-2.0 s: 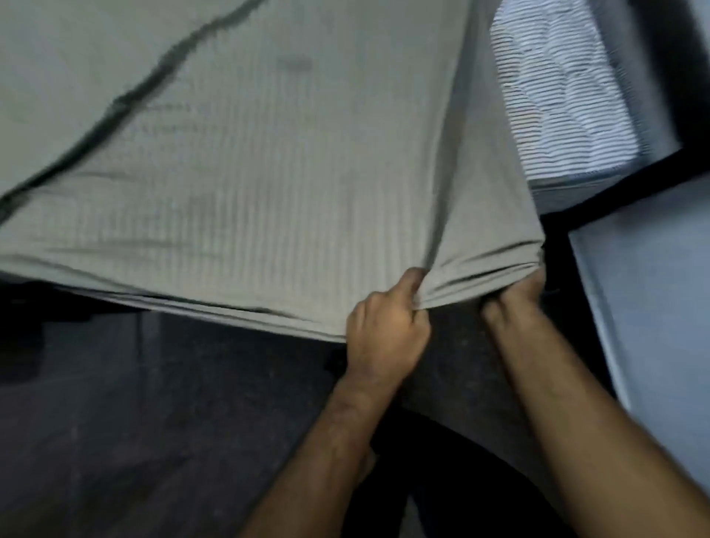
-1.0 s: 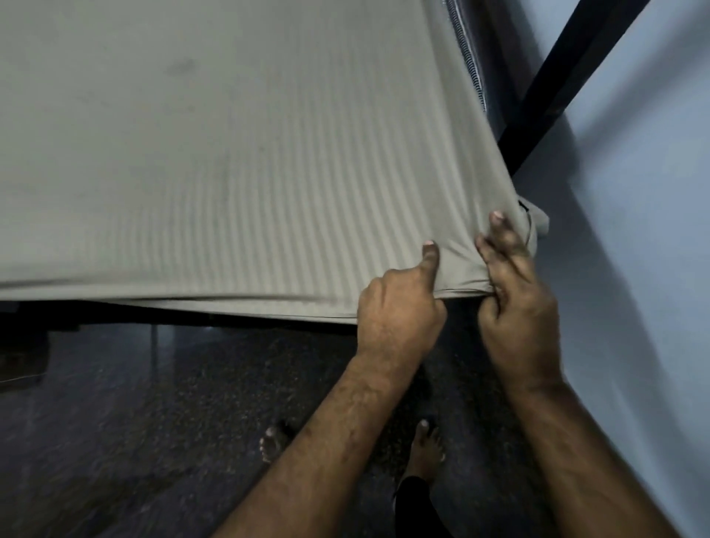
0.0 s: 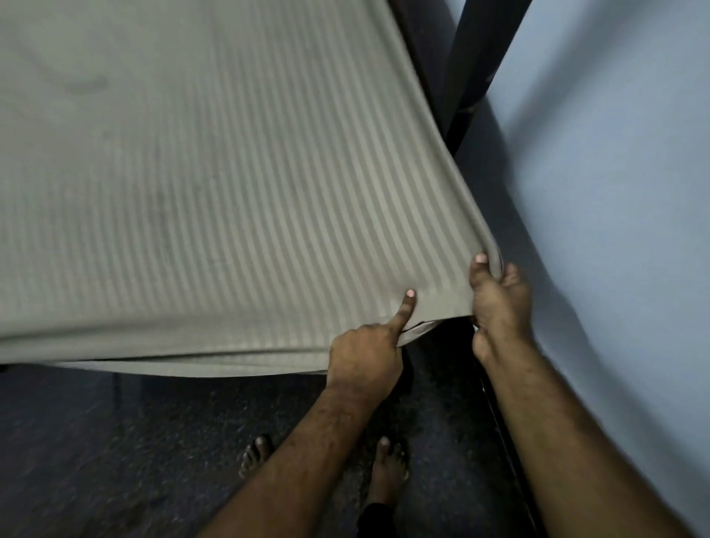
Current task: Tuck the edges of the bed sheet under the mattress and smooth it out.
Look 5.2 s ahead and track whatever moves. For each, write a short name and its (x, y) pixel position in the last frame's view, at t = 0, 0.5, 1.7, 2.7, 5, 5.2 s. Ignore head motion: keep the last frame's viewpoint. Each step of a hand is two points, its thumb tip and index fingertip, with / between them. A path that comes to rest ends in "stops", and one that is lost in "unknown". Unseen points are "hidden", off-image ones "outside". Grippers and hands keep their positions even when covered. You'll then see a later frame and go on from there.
beige striped bed sheet: (227, 177) (254, 195) (285, 176) (300, 175) hidden (297, 134)
left hand: (390, 334)/(412, 277) (393, 313)/(407, 280) (357, 258)/(356, 243) (359, 238)/(357, 224) unknown
right hand: (475, 254)/(474, 263) (446, 262)/(453, 263) (369, 255)/(366, 239) (368, 221)/(366, 219) unknown

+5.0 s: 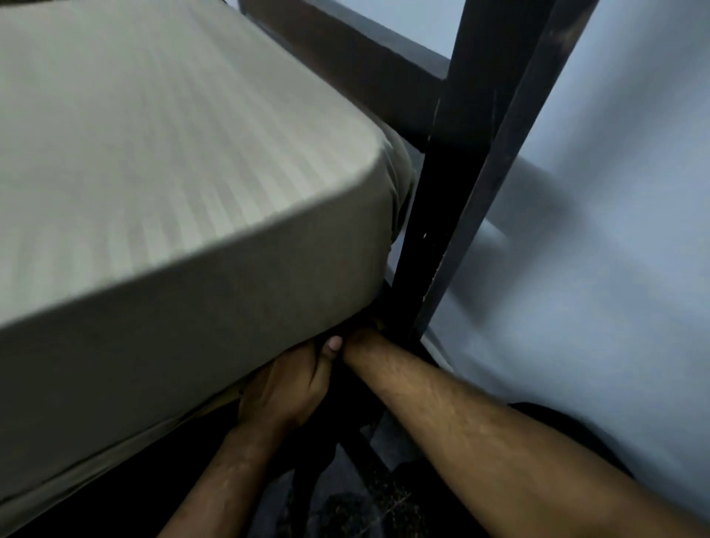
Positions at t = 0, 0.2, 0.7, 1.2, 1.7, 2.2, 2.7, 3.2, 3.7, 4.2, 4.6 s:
beige striped bed sheet: hidden (170, 231) outside outside outside (59, 149) (40, 151) outside outside outside outside

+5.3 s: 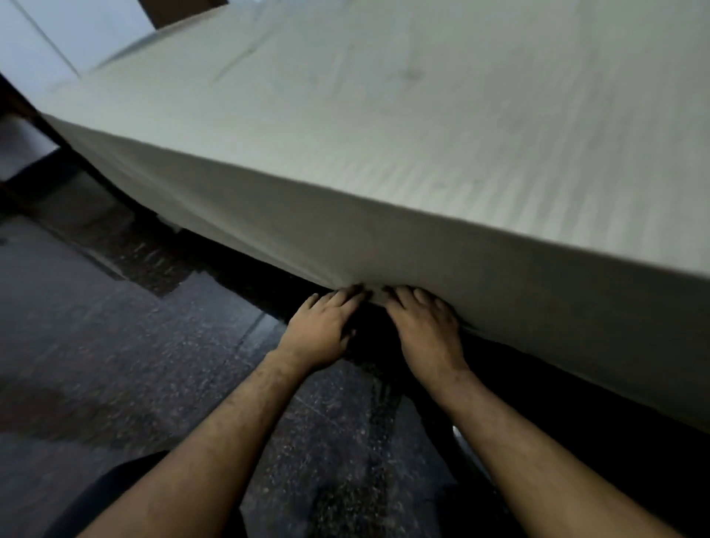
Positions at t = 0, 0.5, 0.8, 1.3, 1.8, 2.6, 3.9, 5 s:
beige striped bed sheet: (422, 161) (392, 155) (379, 152) (331, 161) (343, 176) (337, 182) (359, 190) (411, 179)
left hand: (352, 330)/(365, 289) (349, 308)/(354, 281) (348, 295)/(356, 282) (327, 299)/(346, 279) (337, 289)/(343, 278) (343, 293)/(341, 290) (377, 311)/(381, 287) (392, 302)/(390, 312)
right hand: (398, 316)/(387, 300) (394, 309)/(389, 311) (373, 317)/(383, 307) (358, 312)/(368, 279) (364, 322)/(368, 274) (371, 302)/(379, 295) (386, 325)/(406, 304) (429, 303)/(453, 296)

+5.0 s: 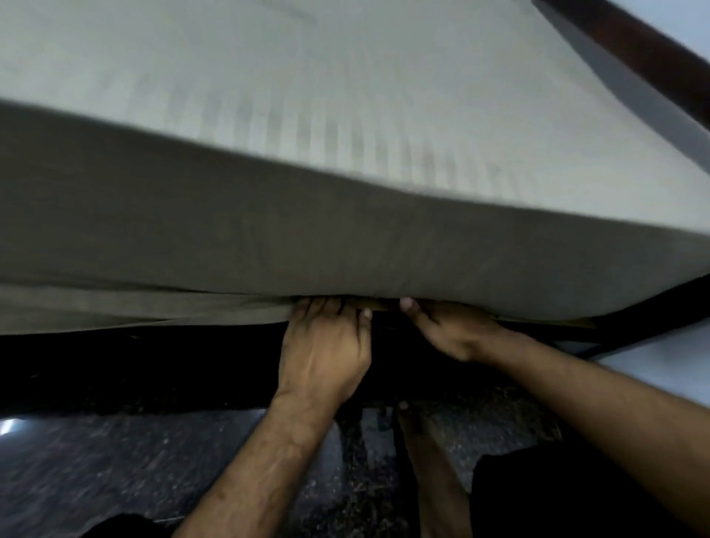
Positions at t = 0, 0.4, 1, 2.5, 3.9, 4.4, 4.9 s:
beige striped bed sheet: (333, 161) (316, 153) (138, 104) (9, 102) (119, 171) (92, 154) (138, 153)
left hand: (354, 320)/(341, 332) (358, 309)/(345, 320) (152, 312)/(130, 334) (23, 351)/(24, 350) (117, 293)/(117, 298) (135, 302)/(115, 287) (154, 286)/(149, 291)
right hand: (401, 306)/(395, 290) (395, 318)/(402, 314) (251, 342)/(230, 311) (126, 350)/(97, 341) (172, 334)/(173, 301) (167, 334)/(158, 296) (176, 277)/(196, 285)

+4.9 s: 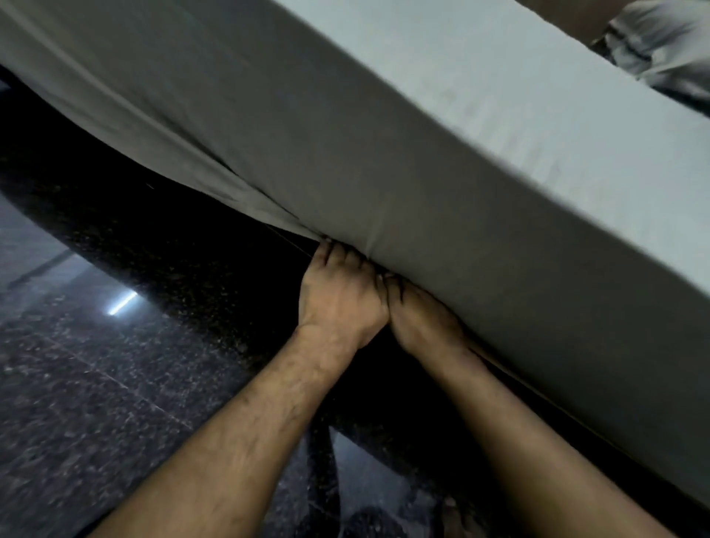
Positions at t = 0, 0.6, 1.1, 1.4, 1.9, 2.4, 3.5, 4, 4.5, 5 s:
beige striped bed sheet: (422, 177) (433, 156) (332, 19) outside outside (260, 20) (266, 52) (270, 58) (286, 71) (286, 14)
left hand: (379, 278)/(361, 278) (358, 273)/(355, 262) (224, 267)/(237, 218) (108, 218)/(119, 176) (116, 183)/(121, 137) (101, 174)/(113, 172) (204, 160)/(203, 184) (213, 176)/(203, 192) (222, 165)/(213, 161) (115, 137)/(131, 122)
right hand: (390, 278)/(387, 289) (384, 275)/(382, 264) (266, 264)/(284, 248) (155, 218)/(168, 190) (165, 165)/(151, 139) (173, 187)/(173, 179) (212, 191)/(223, 176) (234, 201)/(243, 206) (230, 181)/(233, 193) (179, 171)/(164, 140)

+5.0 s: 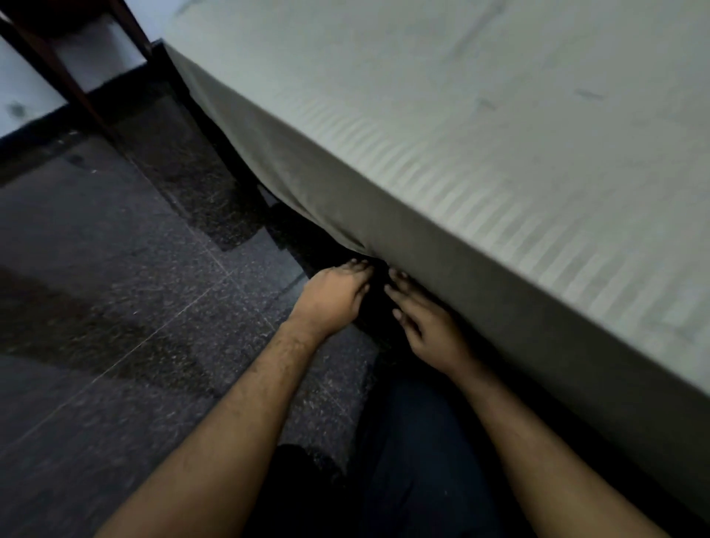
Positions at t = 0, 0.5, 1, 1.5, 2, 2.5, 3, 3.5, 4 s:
beige striped bed sheet: (488, 166) (421, 131) (374, 128) (368, 158) (339, 145) (341, 124) (375, 136) (350, 114) (335, 104)
left hand: (364, 288)/(371, 268) (308, 243)/(315, 217) (284, 217)/(296, 209) (278, 207)/(284, 213) (279, 227)/(298, 212) (283, 217)/(305, 194) (306, 225)/(319, 197) (296, 206)/(302, 201) (280, 190)/(296, 191)
right hand: (401, 308)/(392, 284) (329, 255)/(324, 232) (304, 242)/(314, 219) (314, 250)/(320, 245) (313, 235)/(312, 217) (320, 238)/(311, 209) (321, 229)/(319, 208) (297, 240)/(305, 205) (311, 238)/(318, 208)

